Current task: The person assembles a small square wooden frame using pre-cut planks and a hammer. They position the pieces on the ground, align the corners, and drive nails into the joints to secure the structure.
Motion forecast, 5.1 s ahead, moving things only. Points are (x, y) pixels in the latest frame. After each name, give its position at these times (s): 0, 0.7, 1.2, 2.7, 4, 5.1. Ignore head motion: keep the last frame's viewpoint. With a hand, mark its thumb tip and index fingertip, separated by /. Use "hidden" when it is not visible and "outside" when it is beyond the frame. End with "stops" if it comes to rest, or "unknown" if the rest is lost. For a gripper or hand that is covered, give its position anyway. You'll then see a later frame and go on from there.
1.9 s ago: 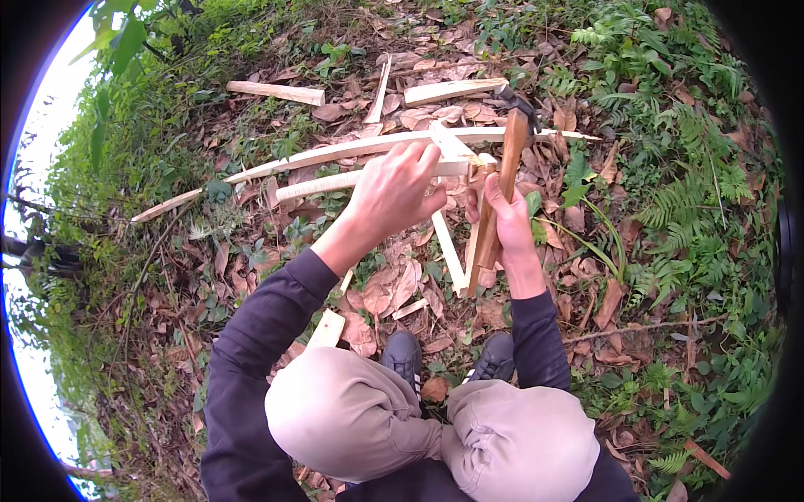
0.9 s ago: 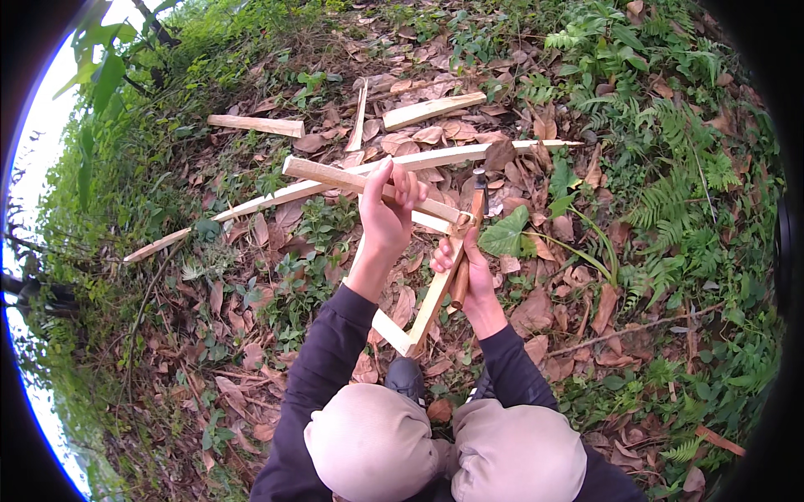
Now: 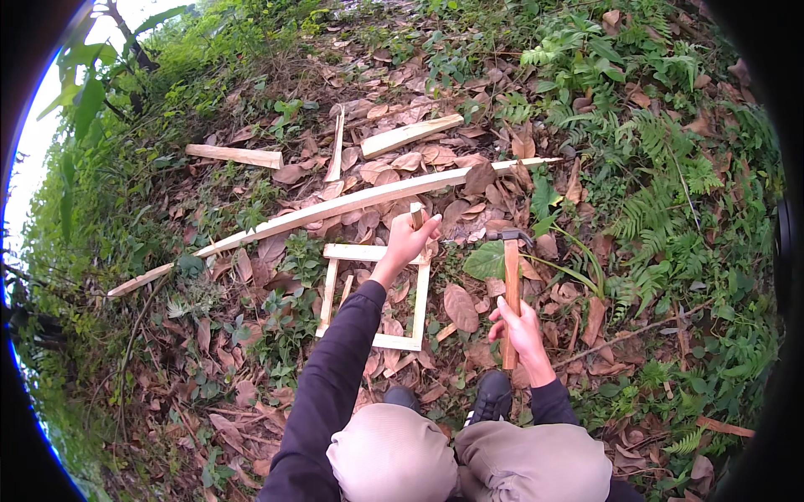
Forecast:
claw hammer with wooden handle: (511, 282) (483, 205) (465, 290) (458, 262) (504, 256) (529, 124)
left hand: (436, 218)/(429, 233) (452, 210)/(446, 218) (437, 314)/(423, 285) (430, 285)/(414, 257) (445, 209)/(438, 213) (437, 207)/(435, 216)
right hand: (503, 298)/(499, 307) (516, 236)/(526, 240) (481, 317)/(491, 311) (473, 292)/(477, 302) (503, 296)/(508, 302) (535, 188)/(541, 199)

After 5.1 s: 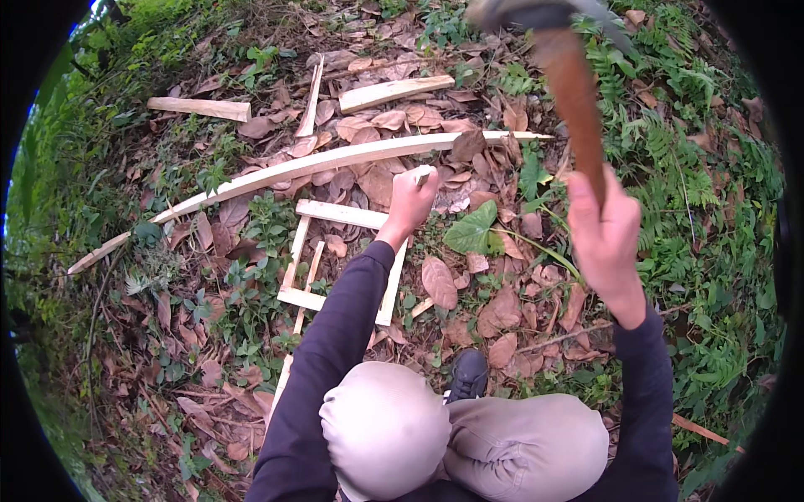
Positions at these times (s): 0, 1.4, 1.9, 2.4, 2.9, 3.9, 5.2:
claw hammer with wooden handle: (575, 107) (487, 203) (517, 146) (631, 99) (497, 197) (566, 190) (502, 178)
square wooden frame: (347, 261) (351, 256) (347, 261) (340, 264) (353, 260) (352, 260) (438, 208)
left hand: (435, 172)/(431, 181) (451, 176)/(451, 182) (440, 168)/(436, 181) (431, 169)/(425, 184) (450, 172)/(448, 181) (406, 237)/(403, 214) (368, 217)/(342, 189)
right hand: (572, 179)/(570, 189) (506, 242)/(517, 239) (538, 201)/(546, 213) (590, 147)/(578, 160) (512, 234)/(524, 234) (548, 228)/(542, 224) (446, 244)/(483, 232)

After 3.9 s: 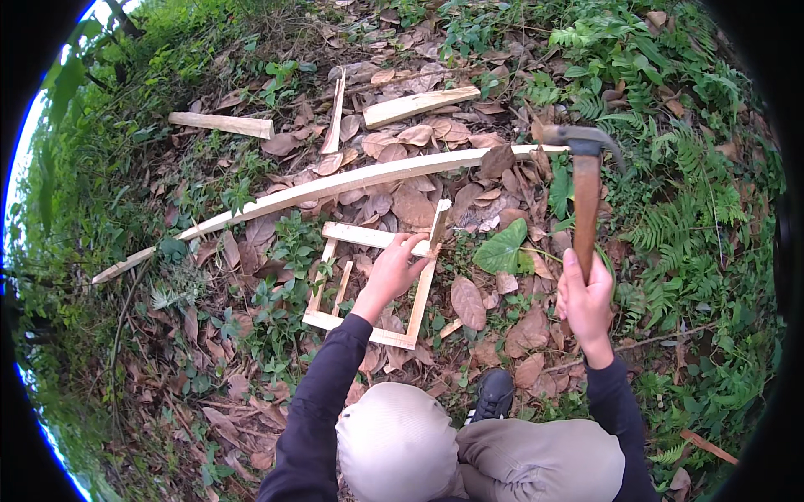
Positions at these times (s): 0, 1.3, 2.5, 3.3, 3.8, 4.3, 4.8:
claw hammer with wooden handle: (585, 213) (521, 214) (518, 206) (443, 95) (523, 71) (575, 122) (590, 91)
square wooden frame: (373, 284) (456, 249) (436, 251) (466, 130) (446, 224) (444, 273) (488, 231)
left hand: (427, 259)/(422, 237) (384, 262)/(357, 234) (291, 207)/(352, 211) (314, 103)/(379, 122) (279, 166)/(353, 161) (226, 141)/(338, 162) (336, 144)/(371, 162)
right hand: (567, 255)/(562, 249) (465, 282)/(501, 269) (486, 270)/(513, 263) (443, 209)/(484, 188) (487, 143)/(540, 105) (531, 158)/(544, 130) (562, 137)/(582, 129)

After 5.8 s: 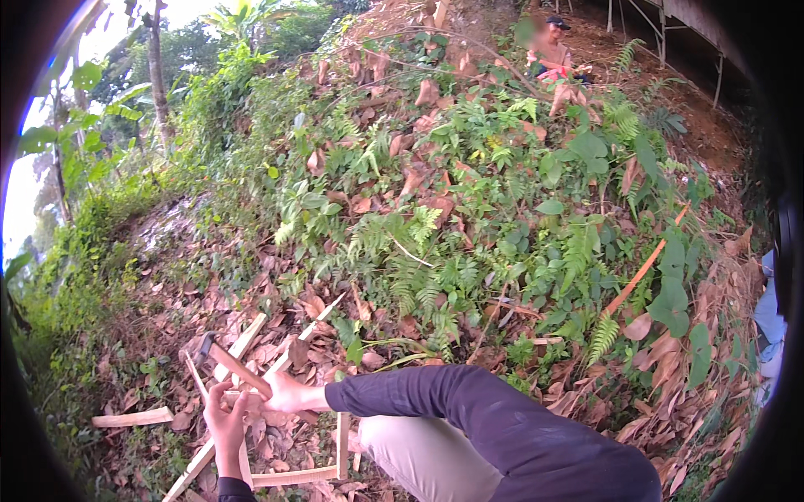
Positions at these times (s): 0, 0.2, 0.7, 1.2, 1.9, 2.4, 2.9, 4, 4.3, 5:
claw hammer with wooden handle: (245, 373) (244, 365) (254, 359) (258, 365) (268, 363) (275, 368) (282, 363) (276, 365) (278, 367) (349, 399)
square wooden frame: (291, 433) (285, 430) (294, 422) (280, 431) (286, 440) (294, 445) (290, 436) (254, 440) (225, 427) (240, 465)
left hand: (244, 398)/(232, 386) (236, 399)/(223, 383) (214, 393)/(216, 387) (224, 402)/(217, 391) (238, 405)/(227, 389) (235, 398)/(231, 396) (235, 400)/(222, 392) (232, 395)/(241, 419) (265, 404)/(259, 398) (277, 461)/(258, 452)
right hand: (261, 413)/(264, 397) (254, 404)/(263, 391) (264, 395)/(272, 385) (269, 401)/(275, 387) (265, 392)/(273, 384) (268, 394)/(278, 387) (274, 387)/(281, 379) (262, 382)/(265, 381) (264, 383)/(261, 384) (353, 417)/(365, 422)

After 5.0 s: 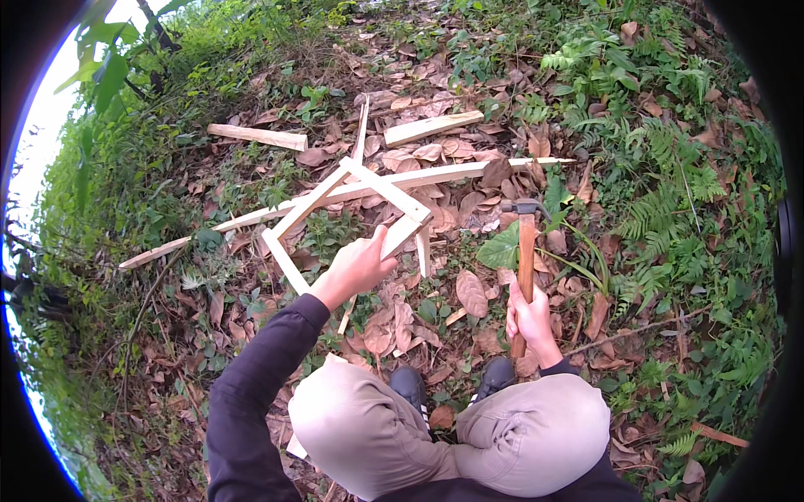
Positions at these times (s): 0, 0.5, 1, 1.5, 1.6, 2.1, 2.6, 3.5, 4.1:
claw hammer with wooden handle: (525, 264) (440, 231) (435, 229) (429, 228) (428, 228) (495, 233) (480, 237) (476, 212) (478, 242)
square wooden frame: (348, 236) (340, 256) (336, 265) (334, 263) (336, 260) (340, 252) (343, 251) stops
left hand: (392, 261)/(380, 236) (374, 296)/(370, 264) (370, 303)/(367, 269) (367, 303)/(367, 269) (369, 300)/(368, 265) (374, 296)/(376, 264) (376, 292)/(379, 260) (373, 294)/(378, 264) (375, 286)/(380, 257)
right hand: (513, 283)/(514, 298) (412, 265)/(422, 255) (414, 267)/(424, 260) (414, 268)/(423, 260) (414, 266)/(424, 258) (498, 271)/(498, 270) (512, 267)/(522, 260) (509, 248)/(520, 240) (509, 268)/(517, 257)

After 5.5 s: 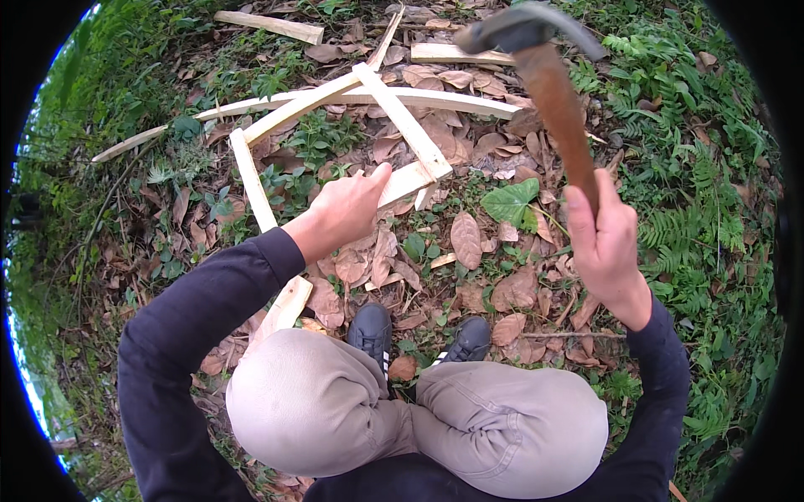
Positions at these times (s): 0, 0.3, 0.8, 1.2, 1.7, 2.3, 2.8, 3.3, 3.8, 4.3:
claw hammer with wooden handle: (562, 119) (529, 139) (589, 134) (550, 161) (519, 185) (523, 191) (491, 166) (471, 154) (480, 156) (475, 151)
left hand: (364, 209)/(379, 177) (364, 208)/(378, 180) (370, 207)/(382, 179) (376, 203)/(390, 178) (390, 216)/(384, 183) (457, 176)/(426, 176) (422, 112)/(422, 116) (407, 89)/(414, 99) (441, 246)/(438, 258) (368, 89)/(400, 91)
right hand: (565, 195)/(574, 196) (557, 202)/(566, 201) (559, 203)/(569, 200) (546, 219)/(556, 219) (526, 228)/(526, 239) (527, 235)/(532, 239) (482, 207)/(500, 214) (446, 177)/(459, 190) (454, 172)/(467, 181) (448, 179)/(461, 188)

